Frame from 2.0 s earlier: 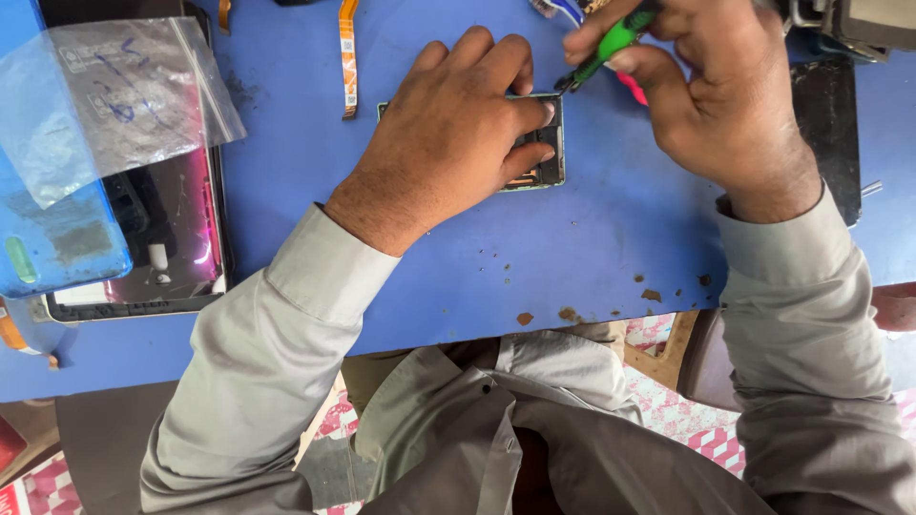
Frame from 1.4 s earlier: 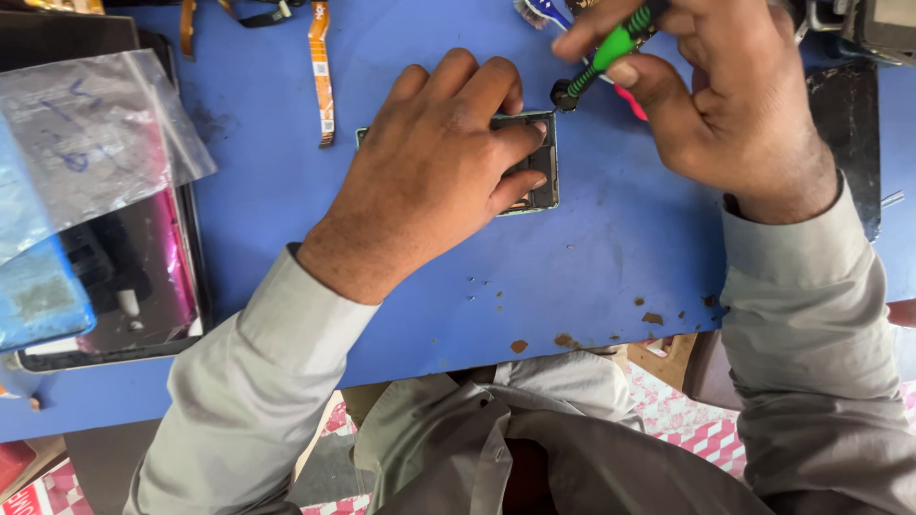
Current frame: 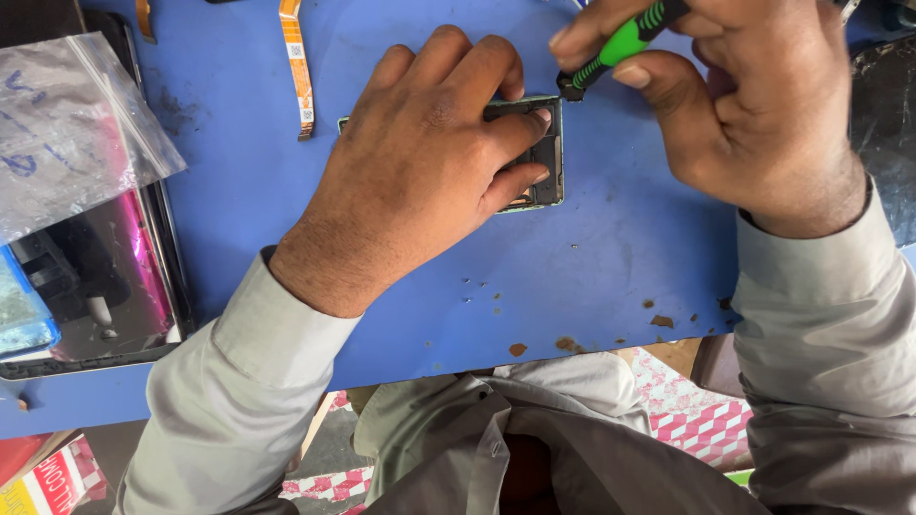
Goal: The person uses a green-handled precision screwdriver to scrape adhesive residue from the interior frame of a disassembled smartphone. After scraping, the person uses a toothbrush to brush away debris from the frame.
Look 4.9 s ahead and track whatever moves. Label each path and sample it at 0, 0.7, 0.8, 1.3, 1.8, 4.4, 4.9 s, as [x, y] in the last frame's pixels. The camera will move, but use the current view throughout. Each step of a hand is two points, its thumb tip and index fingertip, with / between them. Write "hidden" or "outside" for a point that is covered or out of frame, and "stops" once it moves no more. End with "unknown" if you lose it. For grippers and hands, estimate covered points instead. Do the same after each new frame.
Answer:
green and black precision screwdriver: [624, 42] [627, 49] [625, 53] [623, 51] [621, 52] [519, 206] [693, 43]
opened smartphone with green frame: [452, 159] [447, 155] [446, 156] [449, 159] [449, 158] [431, 132] [431, 132]
left hand: [531, 185]/[528, 135] [535, 183]/[536, 136] [533, 191]/[536, 136] [513, 216]/[532, 139] [520, 212]/[531, 143] unknown
right hand: [607, 64]/[624, 19] [633, 58]/[644, 25] [630, 53]/[639, 23] [637, 52]/[648, 29] [645, 70]/[672, 23] [528, 213]/[519, 133] [684, 44]/outside

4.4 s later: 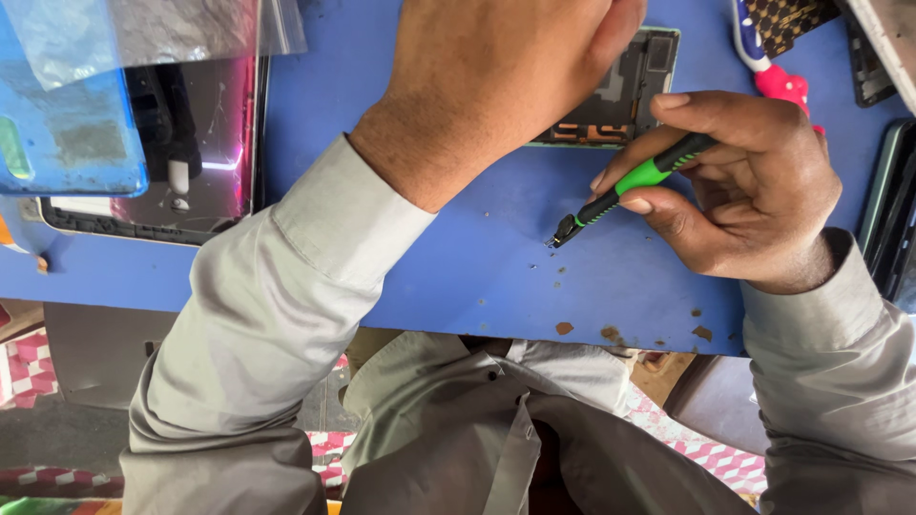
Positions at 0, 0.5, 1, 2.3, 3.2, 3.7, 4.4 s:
green and black precision screwdriver: [641, 176] [879, 50] outside outside outside outside outside
right hand: [637, 188]/[681, 97] [873, 48]/outside outside [890, 17]/outside [891, 20]/outside [900, 32]/outside outside

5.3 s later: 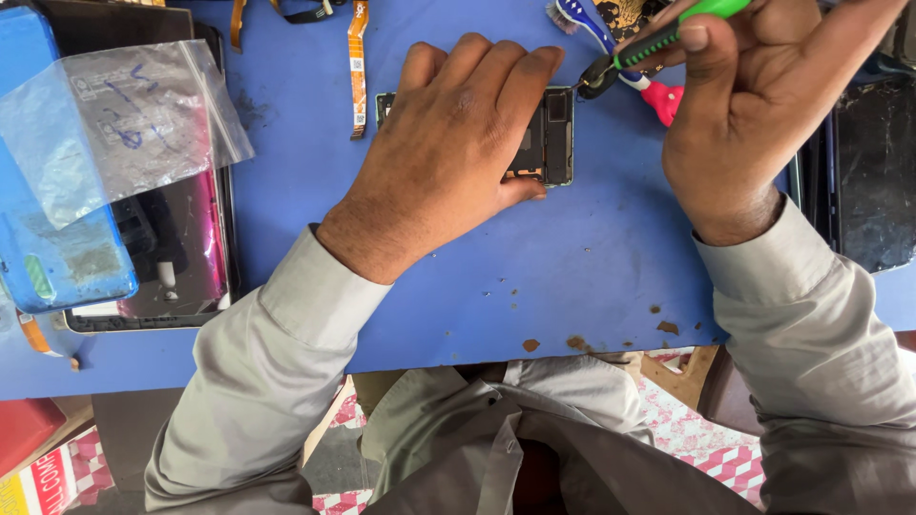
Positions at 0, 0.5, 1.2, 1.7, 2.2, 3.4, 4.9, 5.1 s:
green and black precision screwdriver: [704, 13] [677, 27] [656, 36] [632, 47] [611, 55] [621, 44] [609, 59] [603, 59]
left hand: [533, 195]/[554, 55] [543, 206]/[567, 59] [546, 205]/[567, 57] [548, 198]/[562, 56] [542, 201]/[557, 53] [548, 203]/[552, 2] [547, 210]/[553, 7] [545, 208]/[551, 9]
right hand: [707, 21]/outside [671, 40]/outside [640, 52]/outside [620, 62]/outside [586, 72]/outside [592, 68]/outside [583, 70]/[631, 15] [578, 70]/[620, 11]

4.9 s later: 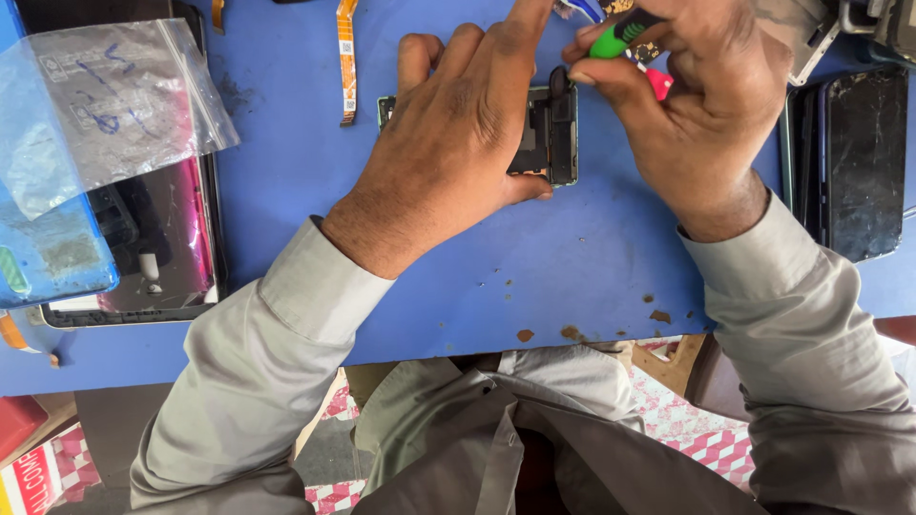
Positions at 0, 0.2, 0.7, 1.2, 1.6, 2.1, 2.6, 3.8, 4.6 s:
left hand: [542, 200]/outside [540, 197]/outside [546, 197]/outside [545, 199]/outside [554, 188]/[549, 2] [548, 202]/[567, 15] [546, 200]/outside [545, 199]/[548, 26] [542, 197]/[545, 30]
right hand: [581, 55]/outside [576, 54]/outside [592, 46]/outside [586, 62]/outside [592, 68]/[623, 5] [593, 77]/outside [620, 55]/[633, 26] [608, 59]/[640, 67] [616, 53]/[632, 52]

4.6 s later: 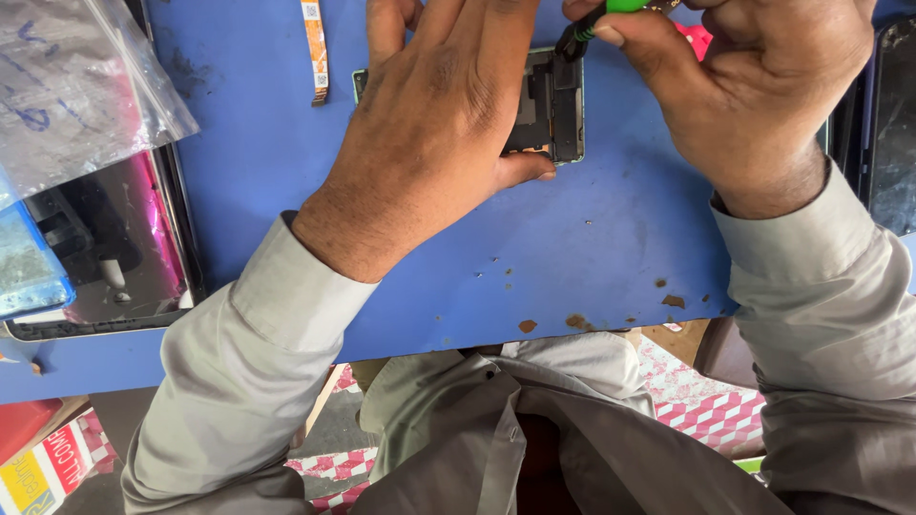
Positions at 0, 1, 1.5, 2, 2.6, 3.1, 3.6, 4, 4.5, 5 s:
green and black precision screwdriver: [618, 4] [620, 6] outside outside [619, 86] [664, 38] [664, 31] outside outside outside
opened smartphone with green frame: [469, 116] [472, 115] [474, 115] [459, 94] stops
left hand: [542, 178]/outside [545, 175]/outside [546, 179]/outside [528, 151]/[514, 9] [448, 166]/[426, 147] [488, 263]/[475, 240] [489, 258]/[471, 257] [533, 120]/[511, 106] [555, 52]/[516, 14] [560, 61]/[512, 20]
right hand: [628, 5]/[648, 3] [622, 22]/outside [646, 7]/outside [704, 15]/[756, 29] [626, 106]/outside outside/[737, 10] outside/[711, 50] outside outside outside

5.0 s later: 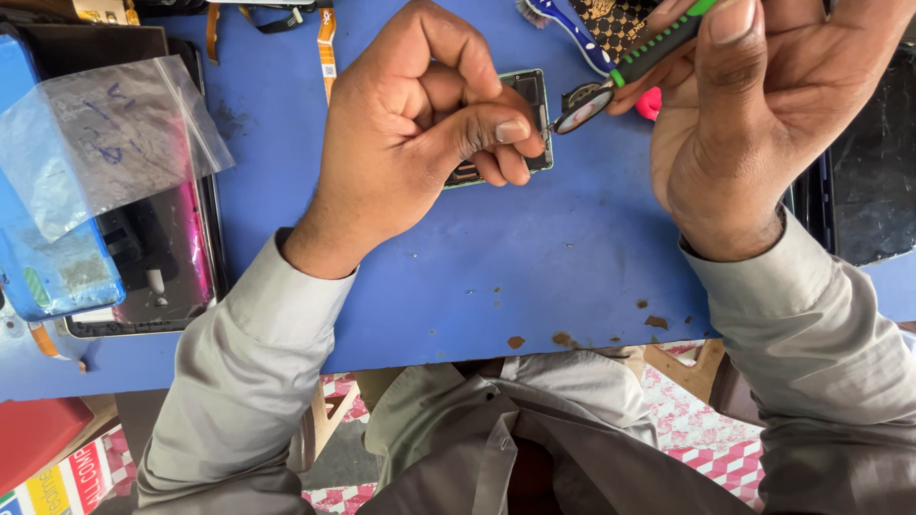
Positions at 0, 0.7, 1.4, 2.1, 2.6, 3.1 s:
green and black precision screwdriver: [687, 19] [698, 17] [691, 22] [674, 38] [675, 36] [645, 42]
left hand: [514, 108]/[475, 79] [516, 105]/[448, 95] [519, 102]/[449, 91] [511, 91]/[444, 86] [516, 84]/[458, 90] [503, 195]/[504, 84]
right hand: [728, 7]/outside [736, 13]/outside [737, 3]/outside [721, 19]/[690, 30] [748, 13]/[716, 56] [653, 51]/outside

